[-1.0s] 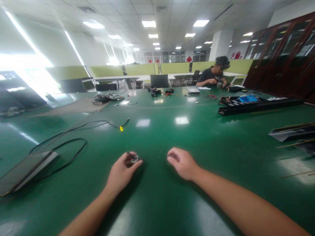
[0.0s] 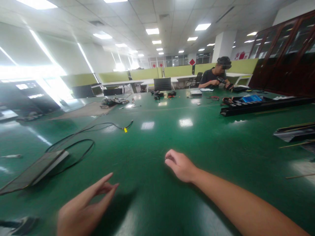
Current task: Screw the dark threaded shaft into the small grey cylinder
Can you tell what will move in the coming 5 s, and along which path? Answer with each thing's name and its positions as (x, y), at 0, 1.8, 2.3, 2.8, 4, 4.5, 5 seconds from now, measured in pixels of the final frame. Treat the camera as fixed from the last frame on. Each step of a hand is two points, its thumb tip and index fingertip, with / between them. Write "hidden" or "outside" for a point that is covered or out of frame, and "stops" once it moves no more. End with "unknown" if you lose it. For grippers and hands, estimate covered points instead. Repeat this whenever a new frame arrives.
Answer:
small grey cylinder with dark threaded shaft: (22, 226) hidden hidden (107, 155) (161, 158) stops
right hand: (166, 161)/(165, 161) (164, 168)/(160, 165) (163, 169)/(160, 166) (166, 161)/(166, 158) (171, 166)/(166, 159) (171, 165)/(166, 162) (171, 165)/(168, 164)

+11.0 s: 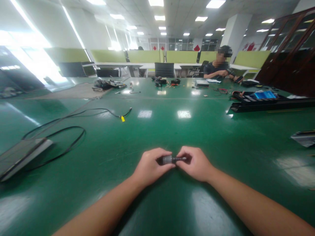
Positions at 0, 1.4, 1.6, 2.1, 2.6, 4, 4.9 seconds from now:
small grey cylinder with dark threaded shaft: (170, 159) (170, 158) (169, 157) (168, 157) (168, 156) (166, 154) (166, 154)
left hand: (174, 165)/(172, 156) (173, 164)/(171, 155) (173, 163)/(171, 154) (172, 162)/(170, 153) (171, 161)/(170, 153) (170, 159)/(169, 150) (169, 158)/(168, 149)
right hand: (179, 163)/(178, 161) (178, 161)/(179, 160) (178, 161)/(179, 160) (179, 160)/(179, 159) (179, 160)/(180, 159) (180, 156)/(181, 157) (181, 156)/(182, 157)

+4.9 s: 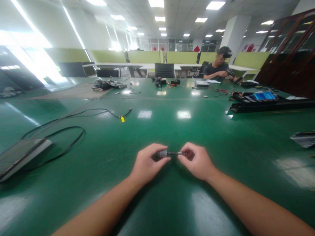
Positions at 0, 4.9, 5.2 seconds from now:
right hand: (180, 157)/(181, 157) (171, 196)/(163, 185) (173, 189)/(165, 179)

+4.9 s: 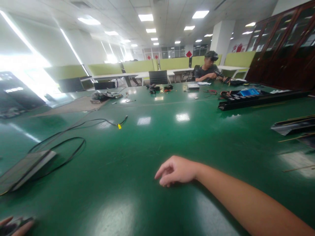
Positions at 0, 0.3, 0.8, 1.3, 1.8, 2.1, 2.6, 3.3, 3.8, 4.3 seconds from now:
right hand: (160, 188)/(155, 181) (162, 181)/(156, 175) (175, 154)/(170, 147) (171, 162)/(165, 154) (169, 161)/(165, 157) (168, 162)/(164, 159) (169, 162)/(166, 160) (170, 162)/(169, 161) (168, 161)/(168, 160) (167, 160)/(168, 159)

